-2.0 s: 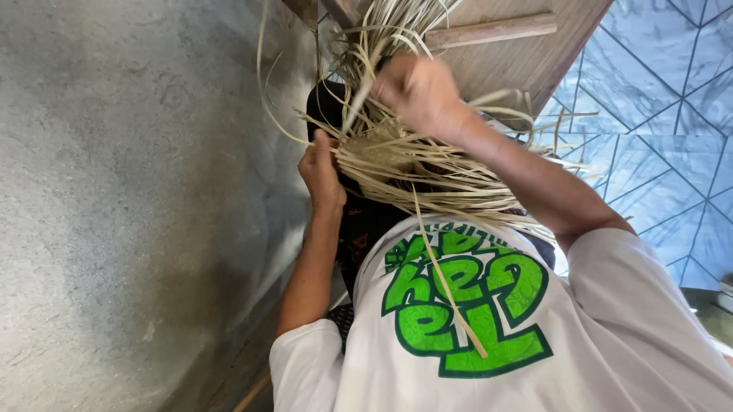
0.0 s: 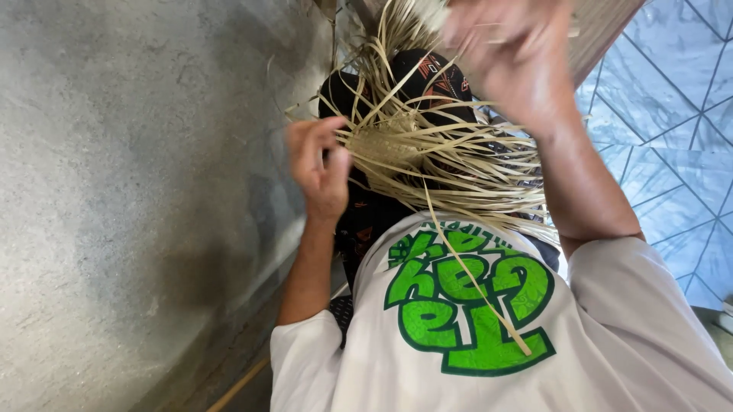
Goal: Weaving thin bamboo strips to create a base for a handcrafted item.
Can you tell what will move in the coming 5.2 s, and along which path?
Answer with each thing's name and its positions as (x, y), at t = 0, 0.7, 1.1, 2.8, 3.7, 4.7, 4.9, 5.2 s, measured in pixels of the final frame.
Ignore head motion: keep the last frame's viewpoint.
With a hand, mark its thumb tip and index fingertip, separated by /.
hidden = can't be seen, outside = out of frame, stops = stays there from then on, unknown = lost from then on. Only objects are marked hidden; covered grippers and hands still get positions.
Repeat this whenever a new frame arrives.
woven bamboo base with loose strip ends: (387, 144) (390, 147) (387, 149) (387, 157) (385, 152) (393, 157) stops
left hand: (334, 150)/(345, 122) (287, 74)/(292, 88) (260, 61)/(262, 76) (305, 174)/(322, 187) (346, 145)/(347, 152) (347, 142)/(340, 161) (348, 140)/(349, 149) (347, 143)/(348, 142)
right hand: (419, 62)/(418, 71) (463, 194)/(453, 189) (530, 221)/(516, 220) (421, 37)/(414, 39) (363, 138)/(368, 146) (346, 131)/(347, 137) (341, 131)/(350, 134) (343, 124)/(347, 129)

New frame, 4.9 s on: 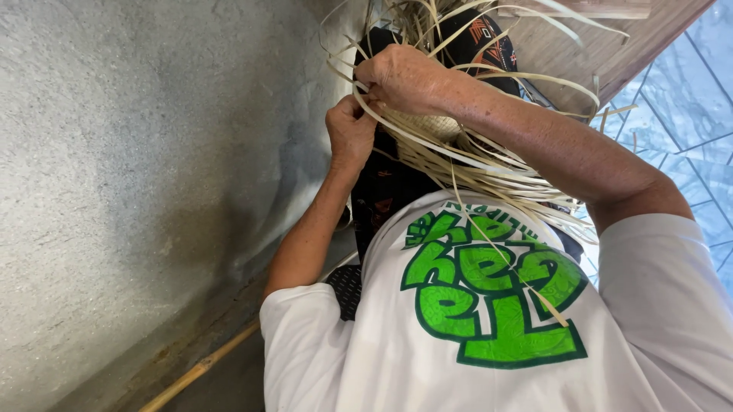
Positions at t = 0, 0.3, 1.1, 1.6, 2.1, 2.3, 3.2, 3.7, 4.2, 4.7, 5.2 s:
woven bamboo base with loose strip ends: (424, 124) (426, 125) (427, 123) (431, 123) (432, 122) (432, 116) (426, 110) (434, 119) (422, 118) (420, 119) (436, 110)
left hand: (380, 100)/(379, 110) (377, 103)/(379, 102) (381, 102)/(385, 108) (381, 97)/(383, 107) (387, 99)/(383, 105) (386, 96)/(381, 107) (385, 85)/(383, 97) (396, 94)/(378, 114) (371, 74)/(365, 92) (338, 84)/(335, 71) (420, 63)/(421, 63)
right hand: (372, 90)/(382, 93) (375, 83)/(379, 89) (375, 98)/(390, 105) (400, 94)/(411, 99) (390, 85)/(383, 84) (372, 82)/(375, 81) (411, 143)/(414, 147) (452, 59)/outside (424, 142)/(449, 150) (418, 126)/(422, 119) (422, 157)/(458, 71)

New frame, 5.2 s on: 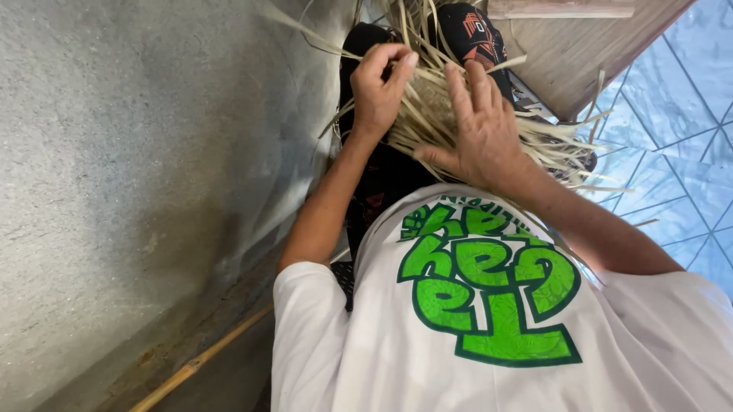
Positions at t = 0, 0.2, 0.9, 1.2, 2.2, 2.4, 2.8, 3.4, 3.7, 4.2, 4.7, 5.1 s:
woven bamboo base with loose strip ends: (428, 105) (434, 101) (439, 89) (437, 89) (416, 67) (408, 68) (395, 73) (381, 71) (390, 75) (410, 80) (405, 81) (400, 84)
left hand: (412, 57)/(413, 58) (430, 38)/(426, 40) (378, 76)/(417, 84) (395, 22)/(423, 13) (350, 67)/(337, 74) (420, 88)/(365, 43) (396, 100)/(358, 46) (363, 91)/(348, 44) (370, 95)/(352, 49) (394, 103)/(367, 51) (396, 105)/(365, 55) (390, 106)/(365, 55)
right hand: (414, 153)/(450, 66) (435, 164)/(459, 83) (466, 137)/(479, 109) (478, 151)/(466, 128) (427, 99)/(441, 99) (429, 112)/(433, 105) (450, 82)/(453, 80) (450, 80)/(448, 62) (458, 85)/(456, 89) (480, 84)/(476, 82) (466, 79)/(452, 59) (465, 87)/(438, 45)

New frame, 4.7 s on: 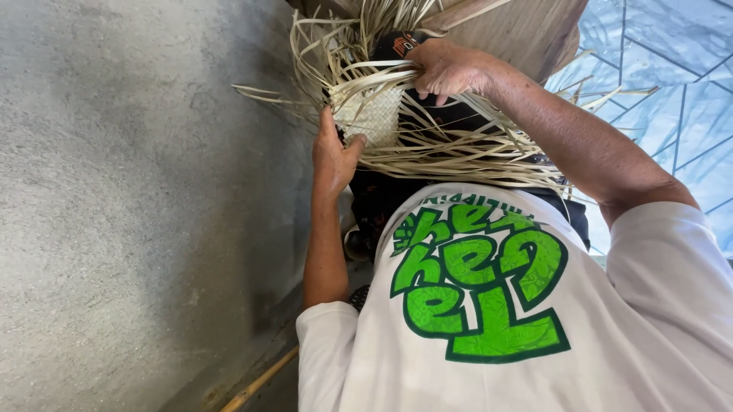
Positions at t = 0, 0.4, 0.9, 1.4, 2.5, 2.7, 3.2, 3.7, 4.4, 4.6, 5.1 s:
woven bamboo base with loose strip ends: (366, 112) (362, 116) (361, 115) (362, 119) (365, 115) (363, 112) (359, 118) (358, 110) (355, 113) (354, 111) (350, 126)
left hand: (364, 134)/(328, 103) (359, 137)/(327, 103) (353, 132)/(326, 104) (360, 141)/(333, 108) (340, 155)/(345, 148) (343, 154)/(345, 145) (346, 162)/(341, 157) (338, 153)/(339, 147) (336, 158)/(339, 153) (339, 158)/(338, 154) (339, 154)/(338, 162)
right hand: (417, 92)/(402, 80) (415, 100)/(383, 74) (412, 99)/(368, 63) (404, 114)/(350, 79) (384, 156)/(384, 138) (386, 156)/(384, 136) (355, 156)/(364, 155) (358, 152)/(362, 151) (349, 161)/(345, 163) (348, 149)/(337, 144) (314, 102)/(280, 104)

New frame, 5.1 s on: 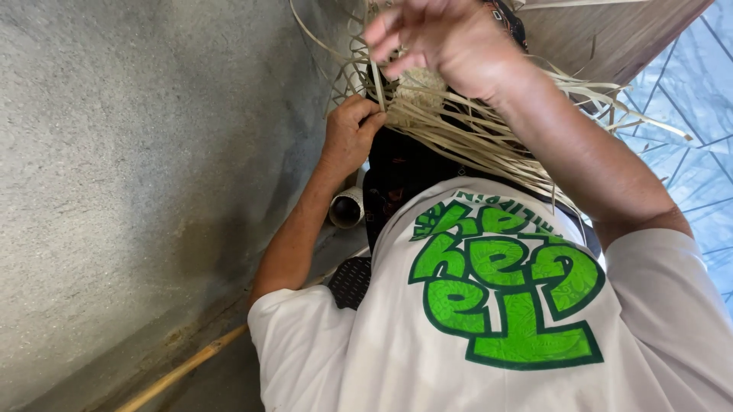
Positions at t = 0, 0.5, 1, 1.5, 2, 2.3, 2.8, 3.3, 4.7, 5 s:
woven bamboo base with loose strip ends: (418, 87) (414, 76) (416, 78) (416, 82) (414, 75) (415, 75) (417, 66) (415, 74) stops
left hand: (383, 114)/(379, 123) (382, 112)/(380, 115) (382, 116)/(382, 121) (386, 112)/(388, 114) (378, 107)/(378, 106) (378, 108)/(378, 106) (384, 100)/(376, 113) (364, 106)/(352, 118) (380, 116)/(377, 116) (375, 115)/(375, 115)
right hand: (403, 45)/(367, 33) (387, 105)/(392, 97) (380, 95)/(385, 92) (388, 86)/(393, 88) (385, 89)/(380, 78) (383, 98)/(390, 96) (378, 104)/(379, 108) (356, 102)/(335, 62) (398, 131)/(404, 126) (384, 127)/(379, 124)

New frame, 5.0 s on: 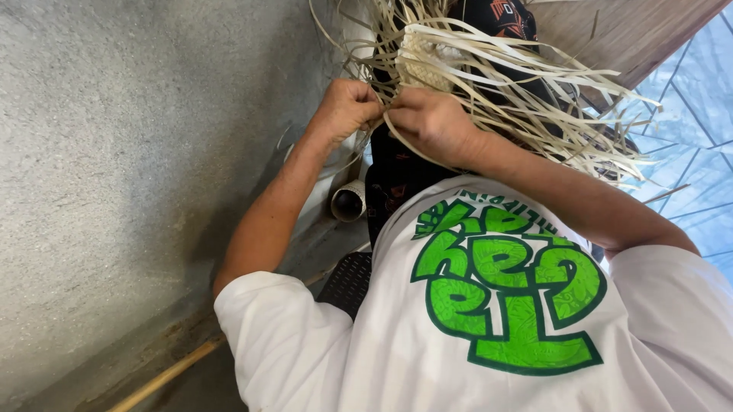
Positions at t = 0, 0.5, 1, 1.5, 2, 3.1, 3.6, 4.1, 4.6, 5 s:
left hand: (380, 110)/(381, 110) (381, 109)/(379, 108) (384, 109)/(380, 111) (388, 117)/(385, 116) (386, 126)/(387, 122) (397, 121)/(389, 125) (390, 118)/(388, 118) (388, 122)/(390, 116) (386, 124)/(395, 117) (384, 116)/(393, 109)
right hand: (390, 123)/(384, 121) (386, 125)/(389, 129) (374, 133)/(371, 128) (392, 114)/(404, 102) (402, 110)/(414, 113) (408, 106)/(410, 114) (413, 106)/(410, 110) (413, 137)/(420, 132) (387, 110)/(385, 109) (384, 104)/(394, 104)

